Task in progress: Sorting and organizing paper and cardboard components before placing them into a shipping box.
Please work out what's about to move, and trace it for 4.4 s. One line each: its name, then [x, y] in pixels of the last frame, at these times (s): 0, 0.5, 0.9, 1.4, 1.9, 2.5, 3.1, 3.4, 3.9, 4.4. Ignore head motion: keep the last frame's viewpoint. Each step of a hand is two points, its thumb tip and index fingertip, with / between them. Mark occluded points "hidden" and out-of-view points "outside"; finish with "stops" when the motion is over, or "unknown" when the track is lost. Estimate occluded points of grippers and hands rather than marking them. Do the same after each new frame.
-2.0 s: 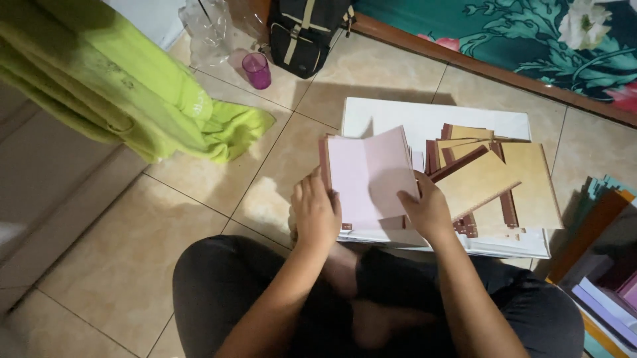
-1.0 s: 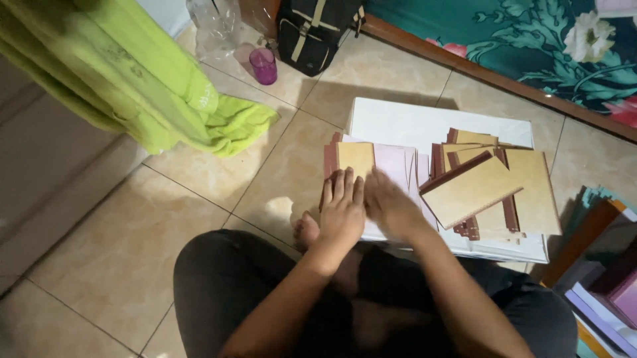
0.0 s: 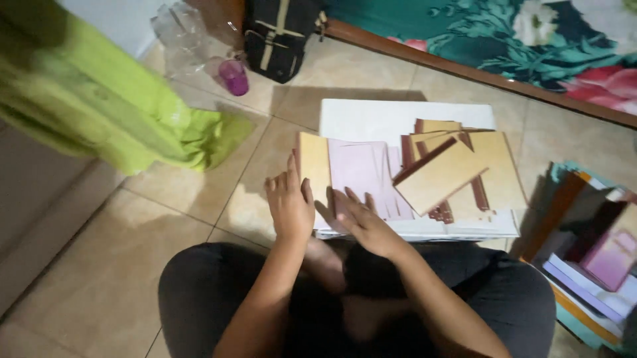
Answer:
stack of folded gold and pink cards: [460, 173] [460, 173] [469, 171] [455, 167] [474, 174] [512, 169] [453, 171] [454, 172] [456, 167] [434, 168]
gold and pink folding card: [315, 174] [443, 177] [421, 173] hidden hidden hidden hidden hidden hidden hidden
left hand: [308, 181]/[291, 156] [345, 202]/[339, 184] [339, 202]/[336, 188] [348, 203]/[350, 187] [474, 185]/[442, 160] [493, 166]/[448, 142] [448, 176]/[426, 146] [445, 176]/[429, 127] [446, 175]/[457, 127] [406, 181]/[398, 159]
right hand: [337, 218]/[334, 195] [448, 193]/[468, 172] [423, 190]/[470, 167] [506, 172]/[503, 163] [497, 173]/[501, 170] [522, 177]/[536, 158] [445, 180]/[461, 165] [433, 191]/[446, 162] [440, 189]/[450, 176] [444, 192]/[459, 160]

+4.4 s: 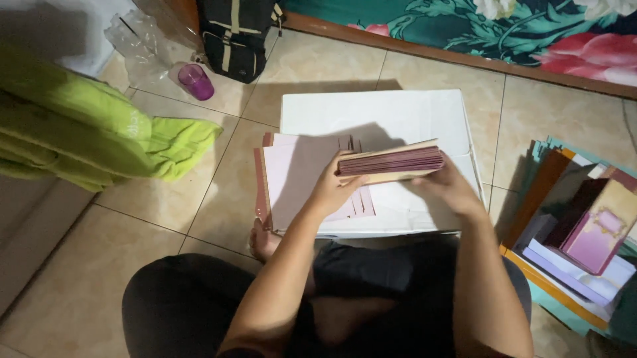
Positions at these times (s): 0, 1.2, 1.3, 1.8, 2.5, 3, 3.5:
stack of folded gold and pink cards: [390, 163] [387, 158] [388, 158] [347, 133] [392, 167] [412, 158] [545, 221]
left hand: [367, 178]/[358, 156] [358, 171]/[349, 149] [358, 170]/[345, 149] [350, 152]/[324, 129] [380, 184]/[364, 163] [403, 175]/[379, 174] [521, 232]/[499, 209]
right hand: [406, 187]/[421, 152] [407, 172]/[415, 151] [409, 169]/[415, 157] [351, 222]/[361, 163] [395, 187]/[391, 166] [409, 178]/[416, 157] [527, 238]/[544, 217]

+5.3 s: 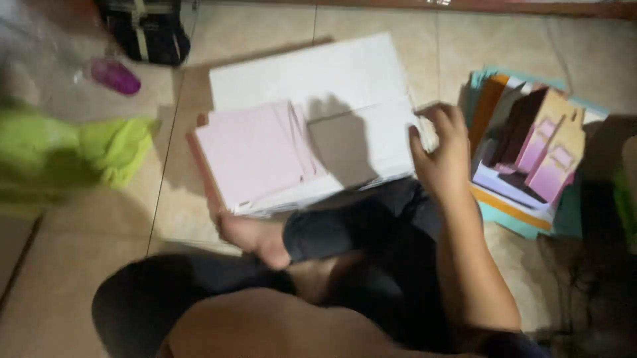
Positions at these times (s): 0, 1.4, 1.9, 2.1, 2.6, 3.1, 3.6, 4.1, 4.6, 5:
gold and pink folding card: [249, 159] [290, 169] [291, 163] [281, 164] [273, 170] [272, 174] [287, 170] [375, 129] stops
gold and pink folding card: hidden hidden hidden hidden hidden hidden [248, 168] [248, 168] [279, 165] [263, 174]
left hand: outside/[484, 344] [251, 181]/[228, 167] [282, 190]/[276, 181] [292, 191]/[289, 174] [281, 195]/[275, 165] [307, 211]/[287, 176] [312, 212]/[301, 172] [303, 217]/[291, 182] [290, 199]/[288, 186] [278, 187]/[271, 166]
right hand: [410, 130]/[416, 115] [334, 158]/[335, 149] [334, 159]/[337, 148] [313, 158]/[318, 157] [306, 180]/[313, 165] [309, 176]/[305, 156] [319, 181]/[320, 166] [353, 151]/[361, 135] [299, 174]/[311, 143] [277, 204]/[281, 182]

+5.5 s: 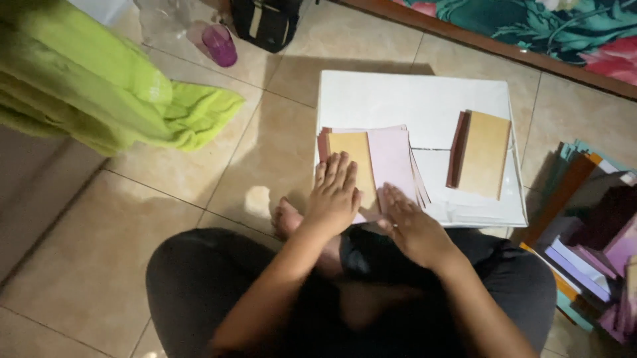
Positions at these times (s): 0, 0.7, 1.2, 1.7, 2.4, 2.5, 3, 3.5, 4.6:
gold and pink folding card: [350, 173] [492, 163] [480, 157] [480, 157] [480, 157] [480, 157] hidden hidden hidden
gold and pink folding card: [390, 161] [390, 161] [375, 177] [344, 169] [348, 176] [357, 196] [496, 160] [487, 160] [487, 160]
gold and pink folding card: hidden hidden hidden [389, 165] [389, 165] [389, 165] [389, 165] [380, 174] [352, 175]
left hand: [358, 191]/[353, 162] [386, 224]/[375, 184] [379, 217]/[374, 189] [355, 183]/[355, 162] [370, 232]/[349, 183] [350, 245]/[354, 199] [394, 225]/[374, 185] [387, 201]/[373, 202] [357, 188]/[355, 166]
right hand: [380, 223]/[385, 191] [499, 187]/[520, 173] [443, 165]/[403, 168] [361, 209]/[363, 185] [387, 210]/[385, 191] [391, 207]/[386, 195] [512, 183]/[526, 167] [447, 161]/[410, 167] [371, 219]/[369, 194]

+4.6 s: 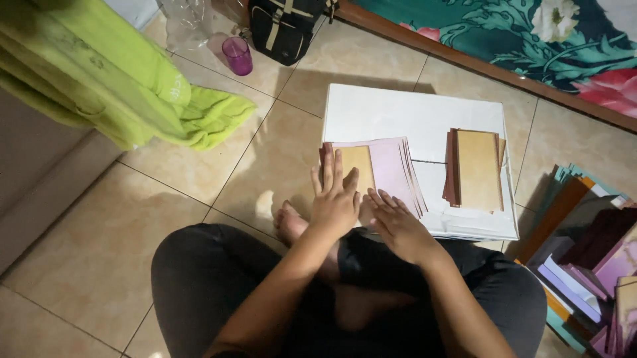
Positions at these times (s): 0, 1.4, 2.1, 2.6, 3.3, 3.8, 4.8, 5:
gold and pink folding card: [352, 181] [503, 170] [487, 166] [487, 166] [487, 166] hidden hidden hidden
gold and pink folding card: [388, 169] [388, 169] [377, 179] [356, 186] [370, 191] [485, 161] [477, 165] [477, 165]
gold and pink folding card: hidden hidden hidden [414, 172] [414, 172] [414, 172] [380, 174] [356, 181]
left hand: [357, 193]/[355, 172] [407, 233]/[400, 193] [376, 207]/[372, 207] [356, 198]/[359, 173] [369, 226]/[381, 202] [391, 239]/[372, 194] [366, 204]/[372, 196] [355, 183]/[348, 151]
right hand: [370, 223]/[368, 199] [523, 183]/[547, 172] [405, 189]/[394, 194] [365, 181]/[360, 159] [412, 198]/[403, 192] [508, 186]/[516, 172] [413, 177]/[385, 179] [365, 223]/[363, 202]

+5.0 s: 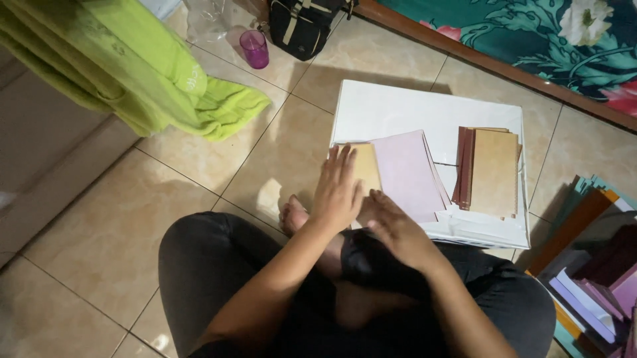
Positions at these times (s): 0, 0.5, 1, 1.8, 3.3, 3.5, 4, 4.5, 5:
gold and pink folding card: [358, 182] [356, 187] [357, 186] [492, 170] [483, 169] [483, 169] [483, 169] [483, 169] hidden
gold and pink folding card: [406, 176] [406, 176] [406, 176] [406, 176] [354, 181] [354, 182] [351, 180] [362, 183] [485, 167]
left hand: [361, 183]/[356, 150] [357, 192]/[358, 166] [367, 193]/[364, 167] [385, 223]/[371, 191] [362, 195]/[363, 171] [362, 195]/[362, 171] [363, 190]/[362, 166] [386, 219]/[393, 206] [380, 226]/[374, 201]
right hand: [368, 224]/[369, 203] [366, 181]/[368, 154] [403, 212]/[404, 193] [513, 193]/[522, 179] [374, 223]/[379, 192] [362, 188]/[365, 158] [389, 226]/[385, 205] [397, 200]/[395, 182] [508, 191]/[520, 178]

